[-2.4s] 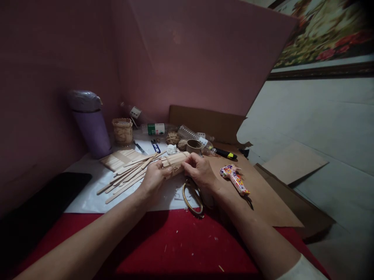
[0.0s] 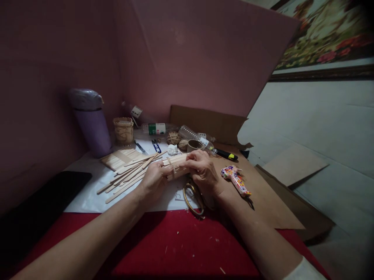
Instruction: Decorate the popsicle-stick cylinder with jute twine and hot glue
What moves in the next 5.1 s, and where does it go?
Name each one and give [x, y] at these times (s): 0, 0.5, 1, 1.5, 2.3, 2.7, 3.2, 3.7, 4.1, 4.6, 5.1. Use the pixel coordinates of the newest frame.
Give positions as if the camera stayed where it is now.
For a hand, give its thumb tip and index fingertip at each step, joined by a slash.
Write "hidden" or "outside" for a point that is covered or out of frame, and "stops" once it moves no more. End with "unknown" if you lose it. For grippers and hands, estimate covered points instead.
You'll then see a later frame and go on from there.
popsicle-stick cylinder with twine trim: [176, 166] [177, 164] [177, 162] [176, 162] [176, 162] [172, 157] [177, 164] [176, 164] [175, 161] stops
left hand: [180, 171]/[185, 159] [178, 166]/[180, 155] [171, 164]/[174, 153] [169, 161]/[171, 152] [170, 162]/[172, 154] [171, 158]/[171, 153] [175, 164]/[176, 155] [174, 164]/[175, 156] [173, 160]/[173, 154] stops
right hand: [190, 165]/[180, 167] [195, 155]/[192, 155] [203, 150]/[199, 149] [190, 160]/[189, 159] [201, 154]/[198, 155] [185, 167]/[187, 171] [190, 155]/[191, 158] [189, 155]/[190, 158] [189, 155]/[191, 157] [190, 155]/[187, 152] [192, 155]/[190, 150]

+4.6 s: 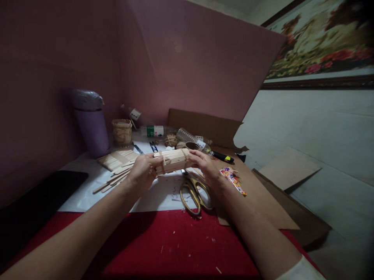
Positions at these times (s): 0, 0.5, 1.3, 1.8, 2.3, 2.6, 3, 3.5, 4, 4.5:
popsicle-stick cylinder with twine trim: [172, 161] [173, 160] [174, 163] [175, 147] [176, 147] [177, 144] [178, 145] stops
left hand: [169, 159]/[170, 155] [171, 158]/[172, 154] [168, 156]/[169, 153] [172, 152]/[174, 153] [172, 150]/[175, 143] [180, 158]/[178, 140] [184, 158]/[178, 139] [179, 159]/[173, 138] [184, 160]/[177, 138] [181, 157]/[176, 138]
right hand: [187, 155]/[184, 153] [189, 156]/[187, 150] [188, 159]/[182, 159] [185, 153]/[181, 148] [183, 158]/[181, 148] [186, 158]/[182, 148] [185, 160]/[183, 149] [187, 158]/[182, 148] [186, 161]/[185, 148] [184, 163]/[185, 147]

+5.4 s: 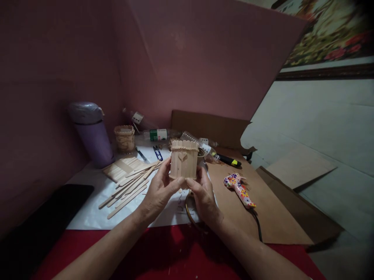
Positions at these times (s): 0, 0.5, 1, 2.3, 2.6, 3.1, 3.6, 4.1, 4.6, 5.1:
popsicle-stick cylinder with twine trim: [183, 161] [182, 161] [182, 162] [182, 163] [179, 162] [176, 159] [170, 159] [178, 160] [188, 167] [185, 167]
left hand: [185, 175]/[180, 156] [182, 173]/[178, 155] [182, 173]/[180, 155] [183, 174]/[183, 157] [177, 168]/[183, 160] [177, 168]/[176, 155] [164, 161]/[173, 160] [180, 172]/[174, 155] [191, 187]/[179, 158] [186, 178]/[186, 166]
right hand: [187, 178]/[188, 166] [184, 178]/[186, 166] [186, 177]/[185, 165] [192, 170]/[185, 162] [193, 170]/[189, 163] [187, 180]/[187, 184] [223, 161]/[225, 164] [190, 170]/[186, 160] stops

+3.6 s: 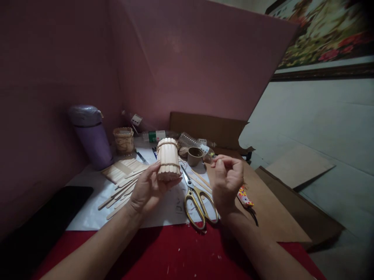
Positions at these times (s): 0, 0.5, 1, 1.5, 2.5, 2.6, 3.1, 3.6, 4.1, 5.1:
popsicle-stick cylinder with twine trim: [168, 159] [176, 160] [186, 167] [182, 167] [176, 177] stops
left hand: [162, 161]/[171, 160] [178, 172]/[172, 155] [188, 186]/[177, 158] [184, 178]/[184, 166] [175, 167]/[181, 169] [176, 168]/[181, 170] [177, 172]/[180, 171] [176, 172]/[180, 168] stops
right hand: [219, 160]/[221, 163] [188, 170]/[184, 160] [188, 172]/[181, 160] [189, 171]/[183, 162] [176, 180]/[179, 169] [176, 181]/[179, 169] [176, 180]/[180, 169] [176, 180]/[179, 169] [177, 180]/[177, 169] [178, 179]/[176, 167]

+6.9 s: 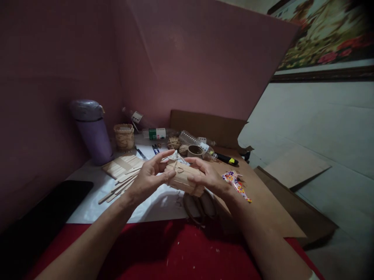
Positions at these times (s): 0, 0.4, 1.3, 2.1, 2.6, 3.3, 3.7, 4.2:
popsicle-stick cylinder with twine trim: [185, 177] [187, 175] [182, 167] [181, 169] [180, 170] stops
left hand: [178, 172]/[176, 152] [181, 177]/[175, 153] [183, 171]/[171, 153] [184, 172]/[171, 155] [183, 173]/[170, 156] [181, 174]/[169, 158] stops
right hand: [187, 177]/[183, 161] [191, 175]/[188, 156] [186, 170]/[186, 174] [186, 169]/[185, 175] [187, 170]/[186, 175] [185, 172]/[185, 175] [187, 172]/[185, 174] [191, 171]/[186, 171]

